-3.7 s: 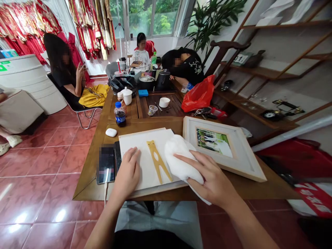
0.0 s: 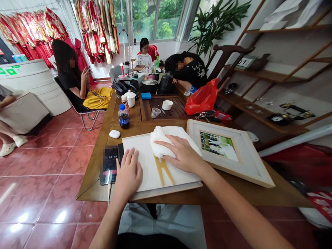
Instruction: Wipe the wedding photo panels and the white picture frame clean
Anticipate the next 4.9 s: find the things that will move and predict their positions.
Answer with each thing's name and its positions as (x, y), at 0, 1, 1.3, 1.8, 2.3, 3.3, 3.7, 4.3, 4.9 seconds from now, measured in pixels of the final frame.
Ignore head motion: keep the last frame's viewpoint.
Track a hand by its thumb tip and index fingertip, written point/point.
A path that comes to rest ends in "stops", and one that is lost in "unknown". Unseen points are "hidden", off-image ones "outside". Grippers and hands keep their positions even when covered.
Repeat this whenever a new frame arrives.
white cleaning cloth: (170, 142) (174, 141) (183, 157) (179, 141) (194, 168) (182, 164) (170, 152) (184, 164) (176, 144)
right hand: (162, 154)/(154, 143) (168, 154)/(161, 142) (177, 173)/(167, 159) (175, 155)/(167, 144) (189, 187)/(176, 171) (176, 190)/(160, 173) (163, 174)/(151, 158) (177, 187)/(162, 170) (168, 159)/(160, 146)

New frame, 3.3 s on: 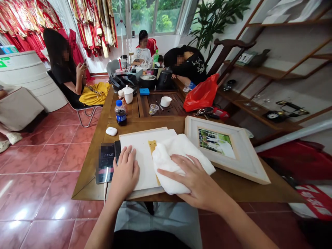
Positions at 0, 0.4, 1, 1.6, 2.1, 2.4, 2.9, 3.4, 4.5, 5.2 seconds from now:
white cleaning cloth: (180, 163) (168, 150) (182, 162) (174, 142) (185, 154) (176, 138) (190, 164) (163, 137) (168, 133) (186, 166)
right hand: (174, 188)/(157, 172) (161, 172)/(149, 156) (174, 185)/(160, 168) (166, 157)/(158, 143) (179, 170)/(169, 155) (169, 152)/(163, 140) (187, 180)/(175, 164) (154, 150)/(146, 140) (164, 144)/(157, 135) (182, 188)/(168, 171)

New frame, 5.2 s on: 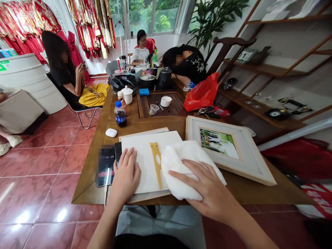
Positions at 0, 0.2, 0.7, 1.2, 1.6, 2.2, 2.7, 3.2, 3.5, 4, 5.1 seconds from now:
white cleaning cloth: (188, 168) (172, 172) (160, 147) (163, 163) (156, 142) (167, 168) (171, 142) (184, 163) (173, 140) (187, 160) (186, 159)
right hand: (185, 191)/(170, 174) (169, 199)/(154, 178) (153, 169)/(143, 154) (161, 191)/(145, 174) (150, 162)/(139, 150) (164, 193)/(148, 177) (165, 158)/(156, 145) (181, 185)/(167, 168) (170, 154)/(161, 143) (183, 178)/(172, 162) (186, 175)/(173, 159)

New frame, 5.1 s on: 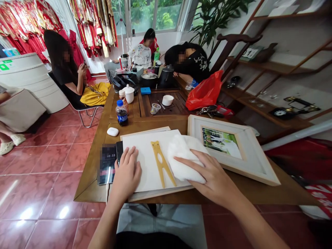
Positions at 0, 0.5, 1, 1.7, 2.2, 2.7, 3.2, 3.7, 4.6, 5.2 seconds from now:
white cleaning cloth: (187, 158) (157, 142) (164, 166) (152, 136) (139, 137) (168, 131) (191, 164) (188, 168) (164, 138) (174, 169)
right hand: (187, 174)/(174, 158) (151, 159)/(141, 146) (162, 195)/(145, 178) (144, 150)/(136, 141) (131, 149)/(125, 142) (162, 142)/(156, 135) (188, 180)/(174, 166) (182, 193)/(167, 174) (156, 154)/(147, 141) (171, 196)/(152, 176)

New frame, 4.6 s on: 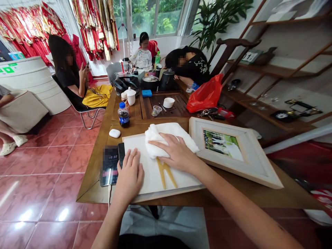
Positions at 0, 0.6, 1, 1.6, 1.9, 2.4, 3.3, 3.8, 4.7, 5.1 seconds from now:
white cleaning cloth: (166, 140) (176, 171) (162, 142) (170, 172) (162, 152) (165, 171) (200, 169) (176, 171) (166, 149) (172, 159)
right hand: (158, 155)/(149, 143) (173, 198)/(154, 178) (155, 160)/(145, 147) (166, 201)/(148, 180) (155, 176)/(144, 158) (157, 198)/(143, 177) (195, 187)/(184, 170) (166, 196)/(152, 175) (156, 168)/(148, 152) (160, 182)/(151, 163)

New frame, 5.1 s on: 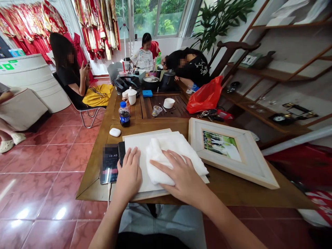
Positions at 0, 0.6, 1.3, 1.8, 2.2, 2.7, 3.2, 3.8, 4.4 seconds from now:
white cleaning cloth: (171, 158) (173, 147) (185, 154) (190, 163) (165, 146) (170, 163) (166, 158) (170, 171) (160, 139)
right hand: (159, 180)/(150, 162) (161, 163)/(154, 148) (175, 168)/(167, 154) (178, 176)/(169, 160) (153, 162)/(146, 148) (159, 187)/(147, 169) (154, 183)/(143, 164) (161, 196)/(147, 177) (149, 154)/(142, 141)

